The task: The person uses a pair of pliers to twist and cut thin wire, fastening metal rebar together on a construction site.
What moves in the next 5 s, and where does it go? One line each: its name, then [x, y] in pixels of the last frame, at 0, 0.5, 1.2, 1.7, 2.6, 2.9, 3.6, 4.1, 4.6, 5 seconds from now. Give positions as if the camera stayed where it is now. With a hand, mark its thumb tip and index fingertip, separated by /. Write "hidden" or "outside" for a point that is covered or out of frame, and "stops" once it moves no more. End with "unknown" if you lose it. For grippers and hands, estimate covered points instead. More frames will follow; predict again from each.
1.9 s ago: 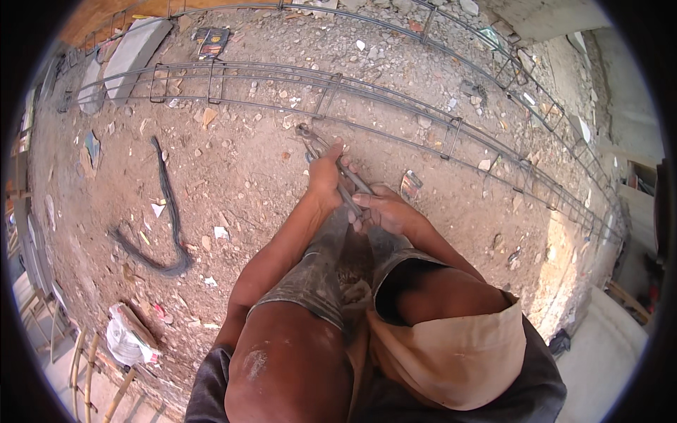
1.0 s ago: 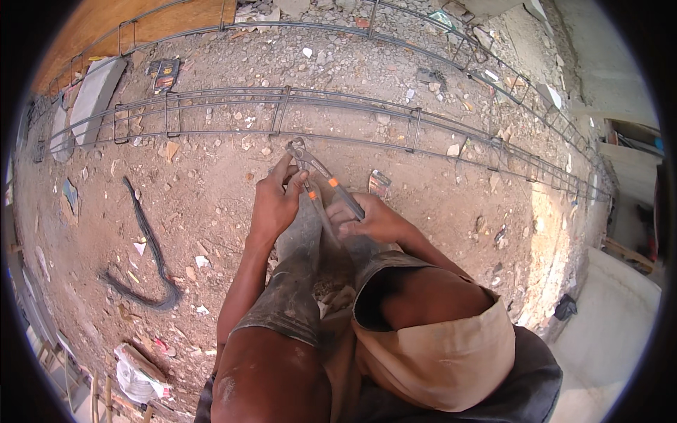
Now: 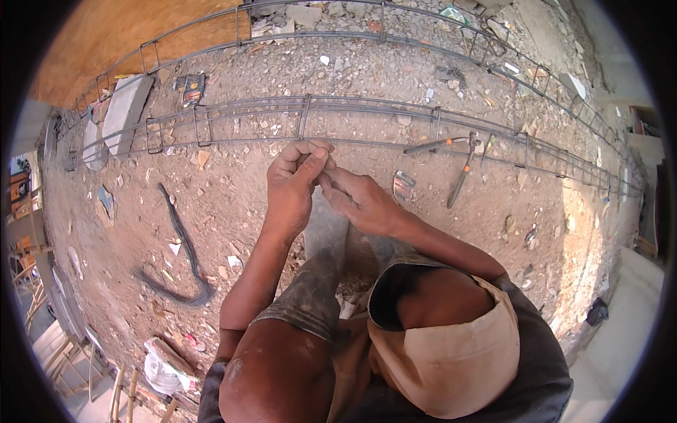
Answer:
short piece of thin tie wire: [320, 159] [368, 89] [324, 147] hidden hidden hidden hidden hidden hidden [305, 97]
left hand: [319, 148]/[328, 150] [308, 98]/[292, 96] [315, 95]/[300, 99] [307, 96]/[295, 104] [311, 98]/[306, 97] [301, 89]/[290, 98] [307, 91]/[288, 98] [308, 96]/[290, 104] [308, 97]/[304, 96] [304, 96]/[305, 98]
right hand: [324, 195]/[319, 174] [371, 111]/[359, 107] [332, 154]/[323, 149] [330, 144]/[321, 144] [308, 138]/[304, 133] [309, 126]/[303, 126] [293, 122]/[288, 117] [295, 121]/[289, 116] [295, 119]/[295, 122] [303, 104]/[306, 107]

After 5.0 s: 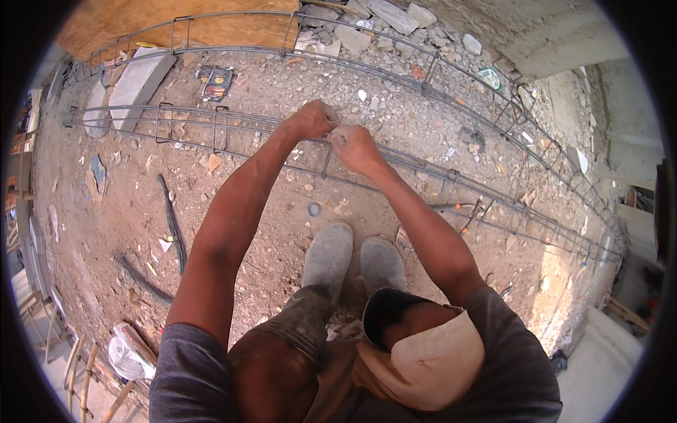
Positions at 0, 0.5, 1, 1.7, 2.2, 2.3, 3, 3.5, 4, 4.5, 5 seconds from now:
short piece of thin tie wire: [334, 129] [345, 125] [344, 126] [343, 142] [342, 140] [341, 140] [339, 138] [338, 130] [343, 125] [334, 132] hidden
left hand: [333, 126]/[333, 127] [338, 124]/[329, 127] [340, 134]/[326, 132] [336, 137]/[327, 136] [334, 134]/[326, 135] [335, 133]/[326, 134] [337, 134]/[326, 134] [337, 140]/[331, 135] [332, 131]/[329, 133] stops
right hand: [333, 138]/[335, 142] [351, 124]/[364, 120] [351, 126]/[361, 117] [357, 161]/[361, 143] [357, 176]/[355, 146] [358, 173]/[354, 144] [344, 149]/[350, 152] [353, 127]/[357, 127] [355, 110]/[359, 112] [370, 83]/[382, 98] [451, 236]/[451, 237]

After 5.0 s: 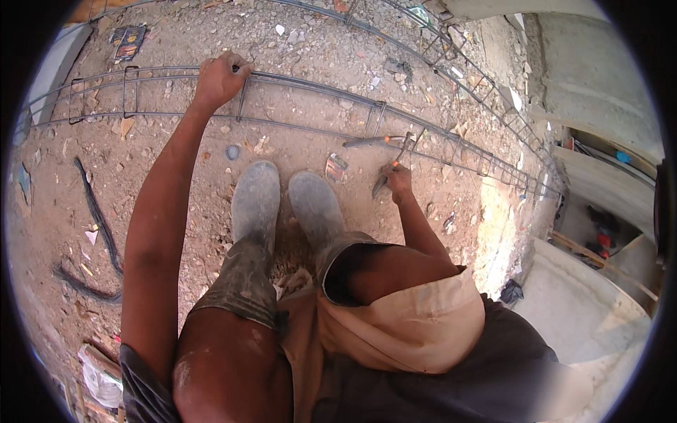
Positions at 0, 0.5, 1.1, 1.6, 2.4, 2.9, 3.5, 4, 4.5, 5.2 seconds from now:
pliers with orange-banded handles: [394, 149] [371, 115] [372, 115] [371, 115] [372, 115] [372, 116] [372, 117] [373, 118] [372, 118] [371, 110]
right hand: [383, 167]/[383, 169] [371, 125]/[377, 128] [360, 145]/[381, 125] [362, 147]/[380, 132] [367, 145]/[380, 135] [367, 146]/[378, 133] [368, 147]/[376, 137] [367, 146]/[371, 141] [370, 143]/[368, 135] [369, 136]/[367, 127]

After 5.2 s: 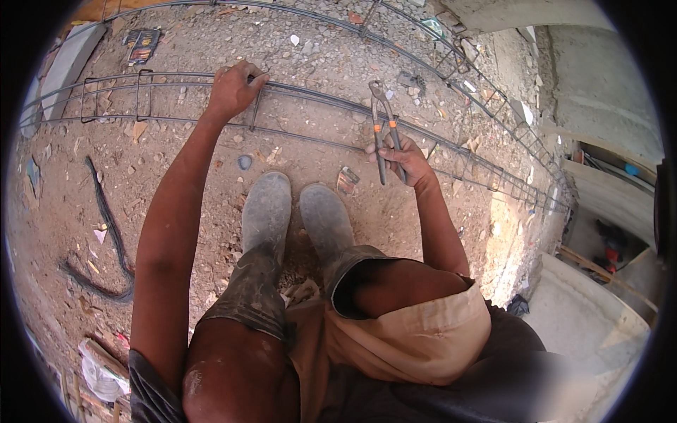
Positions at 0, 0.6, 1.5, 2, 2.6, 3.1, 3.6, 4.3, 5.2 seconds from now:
pliers with orange-banded handles: [384, 124] [357, 87] [341, 64] [315, 56] [307, 49] [305, 48] [313, 54] [318, 62] [333, 67]
left hand: [266, 76]/[257, 76] [267, 78]/[258, 77] [268, 79]/[261, 78] [267, 83]/[258, 78] [269, 84]/[259, 78] [269, 85]/[260, 78] [270, 86]/[261, 79] [297, 88]/[289, 51] [323, 74]/[318, 30]
right hand: [382, 150]/[380, 141] [368, 119]/[359, 105] [364, 75]/[359, 70] [339, 51]/[335, 44] [332, 40]/[321, 34] [335, 34]/[317, 31] [340, 41]/[335, 38] [341, 51]/[340, 50] [343, 78]/[337, 74]

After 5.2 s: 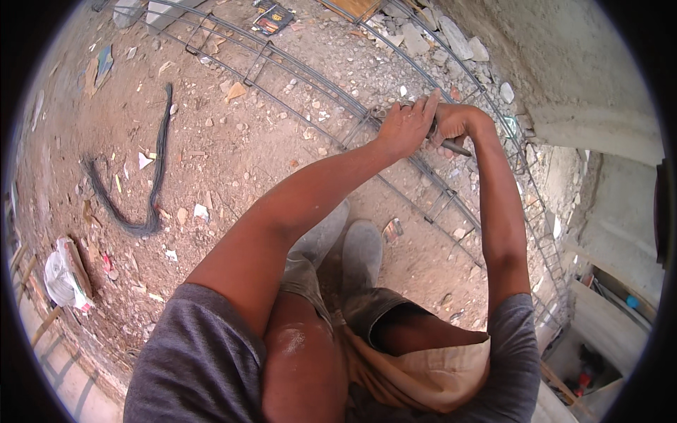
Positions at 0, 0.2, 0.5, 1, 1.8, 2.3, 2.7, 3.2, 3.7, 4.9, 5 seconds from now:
pliers with orange-banded handles: [428, 132] [427, 120] [433, 123] [430, 129] [427, 114] [419, 107] [417, 121] [416, 117] [418, 118] [429, 174] [415, 187]
left hand: [417, 133]/[431, 96] [417, 122]/[428, 97] [431, 126]/[437, 100] [433, 130]/[435, 115] [441, 115]/[433, 83] [438, 123]/[434, 98] [439, 126]/[437, 103] [435, 117]/[437, 106] [434, 122]/[437, 103] [364, 99]/[376, 101] [359, 112]/[379, 116]
right hand: [433, 146]/[429, 139] [444, 120]/[445, 110] [448, 140]/[450, 135] [444, 150]/[446, 145] [451, 126]/[453, 120] [458, 110]/[455, 101] [460, 122]/[459, 111] [460, 116]/[455, 95] [459, 120]/[458, 111] [441, 207]/[440, 209] [427, 223]/[414, 223]

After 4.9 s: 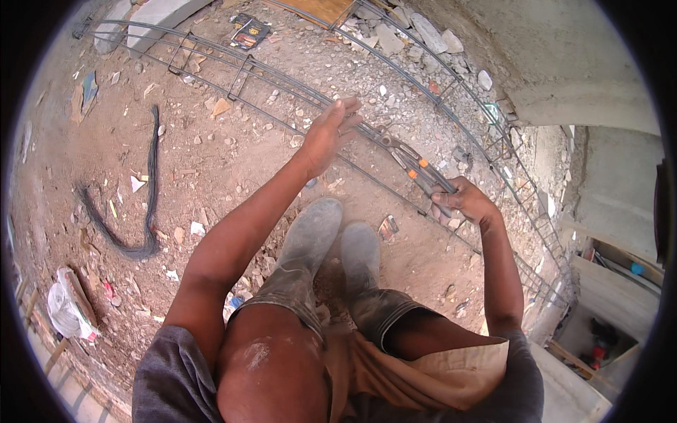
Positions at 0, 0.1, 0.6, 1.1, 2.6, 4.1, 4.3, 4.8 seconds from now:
pliers with orange-banded handles: [416, 167] [403, 181] [364, 204] [398, 204] [415, 253] stops
bent bundle of thin tie wire: [147, 250] [147, 250] [147, 250] [147, 250] [145, 239] [118, 161] [119, 148] hidden
left hand: [345, 102]/[357, 102] [341, 115]/[361, 116] [343, 180]/[347, 167] [378, 144]/[384, 143] [164, 213]/[154, 220] [105, 128]/[107, 146] [113, 119]/[112, 139] [205, 106]/[196, 121]
right hand: [432, 198]/[431, 200] [420, 215]/[408, 217] [393, 246]/[369, 222] [407, 264]/[392, 223] [392, 274]/[402, 271] [267, 371]/[278, 375] [227, 369]/[238, 372] [270, 288]/[277, 289]

